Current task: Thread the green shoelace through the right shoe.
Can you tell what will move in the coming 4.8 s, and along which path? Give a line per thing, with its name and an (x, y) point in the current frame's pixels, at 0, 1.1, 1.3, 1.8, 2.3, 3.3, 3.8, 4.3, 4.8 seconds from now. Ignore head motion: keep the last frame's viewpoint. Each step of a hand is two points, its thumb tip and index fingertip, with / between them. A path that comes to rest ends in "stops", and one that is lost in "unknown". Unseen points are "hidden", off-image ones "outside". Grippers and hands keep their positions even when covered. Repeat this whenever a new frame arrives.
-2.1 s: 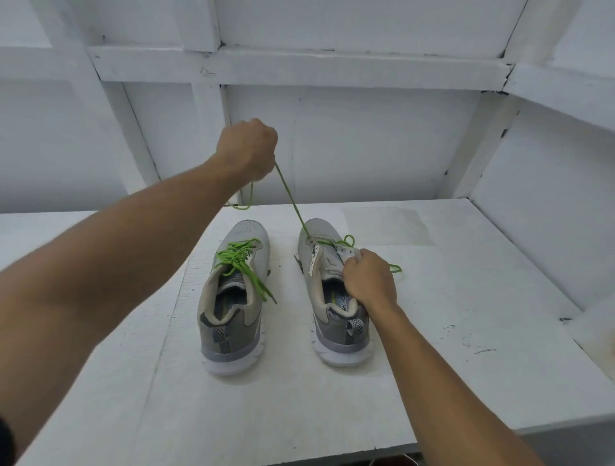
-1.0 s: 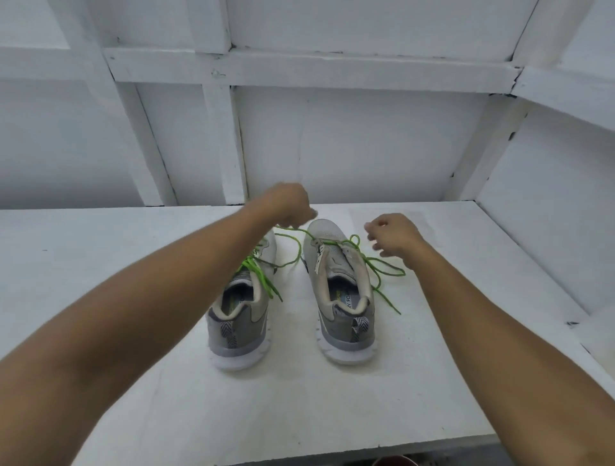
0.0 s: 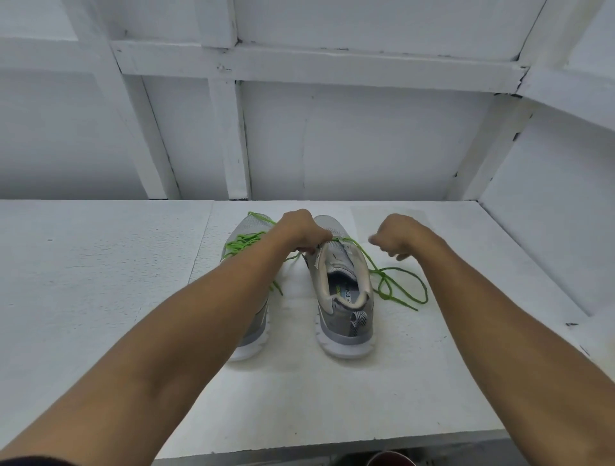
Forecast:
green shoelace: (363, 254) (329, 239) (329, 238) (327, 238) (325, 237) (341, 240) (343, 245) (349, 246) (349, 240)
left hand: (323, 234)/(311, 246) (294, 210)/(290, 209) (286, 232)/(280, 237) (301, 227)/(296, 237) (304, 193)/(300, 201) (329, 233)/(328, 231) (330, 233)/(326, 227) (335, 237)/(331, 231) (333, 240)/(331, 239)
right hand: (369, 239)/(380, 247) (345, 238)/(354, 250) (345, 239)/(353, 249) (346, 240)/(354, 250) (346, 241)/(352, 251) (358, 250)/(352, 251) (358, 249)/(350, 251) (356, 245)/(351, 250) (390, 191)/(384, 198)

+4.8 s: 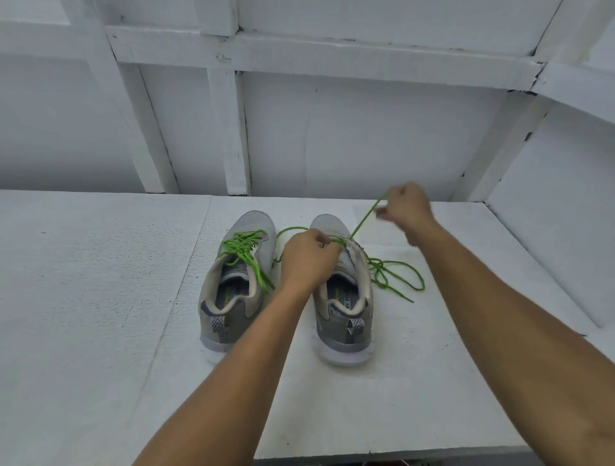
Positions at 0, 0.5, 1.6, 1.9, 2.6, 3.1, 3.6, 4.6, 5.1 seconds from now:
green shoelace: (350, 241) (334, 239) (354, 237) (357, 243) (375, 259) (369, 237) (355, 238) stops
left hand: (333, 241)/(331, 240) (299, 248)/(311, 239) (296, 251)/(309, 242) (323, 217)/(334, 210) (347, 236)/(348, 236) (366, 187)/(368, 181) (383, 141)/(395, 138) (364, 197)/(372, 192) (320, 230)/(309, 238)
right hand: (394, 191)/(387, 198) (355, 238)/(353, 240) (415, 176)/(425, 180) (391, 206)/(389, 213) (376, 276)/(380, 286) (401, 228)/(401, 221) (387, 165)/(382, 166) (472, 120)/(469, 104) (358, 171)/(348, 176)

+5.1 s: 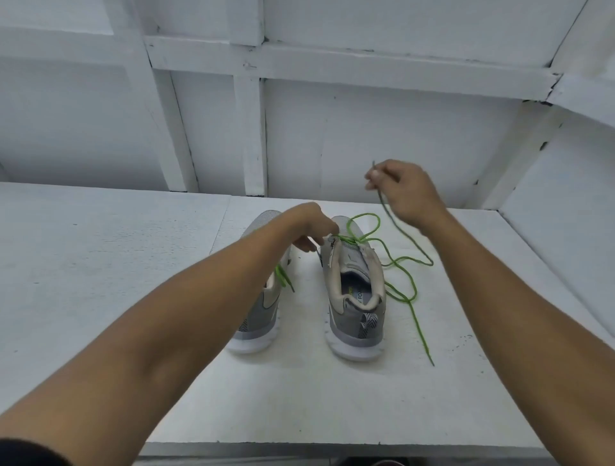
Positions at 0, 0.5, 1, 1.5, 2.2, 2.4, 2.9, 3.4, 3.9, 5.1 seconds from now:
green shoelace: (367, 239) (341, 238) (334, 239) (333, 241) (335, 238) (348, 237) (354, 239) (348, 238) (340, 239) (337, 235)
left hand: (336, 230)/(325, 238) (328, 238)/(329, 244) (321, 243)/(326, 245) (317, 251)/(330, 251) (317, 241)/(326, 246) (303, 211)/(310, 212) (320, 233)/(316, 241) (311, 210)/(316, 194) (288, 195)/(281, 193) (326, 212)/(318, 218)
right hand: (374, 174)/(365, 178) (346, 229)/(342, 233) (341, 236)/(338, 239) (341, 242)/(338, 244) (348, 233)/(349, 228) (361, 240)/(376, 252) (363, 248)/(368, 261) stops

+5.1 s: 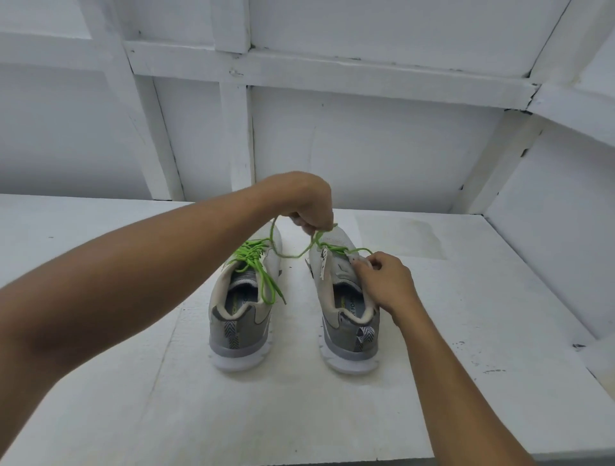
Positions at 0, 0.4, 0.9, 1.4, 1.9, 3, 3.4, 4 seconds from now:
green shoelace: (329, 246) (325, 247) (312, 268) (312, 270) (387, 294) (338, 249) (341, 252) (360, 251)
left hand: (318, 222)/(309, 229) (318, 211)/(311, 219) (334, 244)/(332, 248) (343, 251)/(337, 251) (349, 248)/(345, 243) (307, 259)/(319, 264) (308, 259)/(321, 268) (318, 248)/(322, 242)
right hand: (356, 258)/(358, 269) (356, 253)/(365, 257) (361, 265)/(360, 265) (361, 266)/(358, 265) (361, 259)/(359, 265) (361, 243)/(358, 247) (359, 248)/(356, 243) (417, 204)/(418, 209)

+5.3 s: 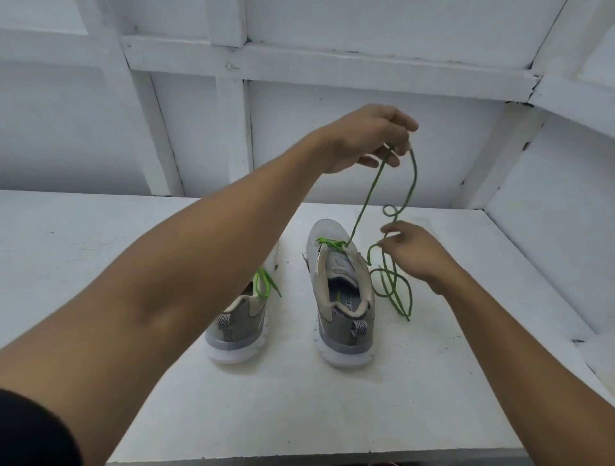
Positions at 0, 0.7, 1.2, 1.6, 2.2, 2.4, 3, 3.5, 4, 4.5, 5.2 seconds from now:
green shoelace: (370, 240) (426, 237) (411, 276) (370, 261) (326, 246) (325, 246) (321, 246) (320, 242) (325, 244) (336, 246) (336, 243)
left hand: (404, 146)/(414, 136) (406, 293)/(418, 290) (388, 259)/(395, 249) (327, 238)/(325, 244) (302, 262)/(315, 243) (302, 266)/(315, 244) (302, 269)/(313, 246) (315, 249)/(322, 251) (240, 148)/(248, 145) (301, 249)/(301, 248) (291, 220)/(293, 216)
right hand: (381, 240)/(379, 230) (433, 172)/(421, 180) (418, 145)/(414, 148) (353, 200)/(349, 206) (332, 242)/(331, 249) (331, 244)/(329, 250) (327, 246)/(327, 252) (322, 242)/(322, 249) (361, 255)/(374, 254) (363, 273)/(366, 280) (364, 271)/(366, 281)

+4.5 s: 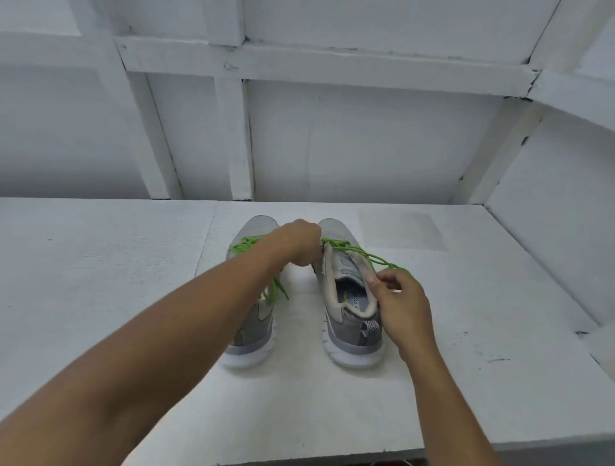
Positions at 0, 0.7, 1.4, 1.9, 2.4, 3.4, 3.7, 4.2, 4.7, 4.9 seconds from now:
green shoelace: (341, 246) (341, 243) (333, 243) (331, 243) (326, 242) (299, 224) (299, 224) (304, 229) (296, 228) (353, 247)
left hand: (306, 250)/(306, 249) (296, 221)/(297, 216) (267, 195)/(274, 193) (363, 180)/(374, 179) (315, 198)/(328, 206) (348, 245)/(353, 247) (351, 246)/(355, 248) (358, 248)/(360, 247) (354, 242)/(352, 229) (336, 246)/(330, 237)
right hand: (370, 272)/(373, 279) (371, 270)/(373, 280) (369, 272)/(373, 281) (369, 272)/(371, 279) (352, 244)/(368, 263) (373, 262)/(365, 263) (372, 261)/(363, 262) (365, 252)/(357, 258) (372, 250)/(365, 254) (421, 213)/(414, 209)

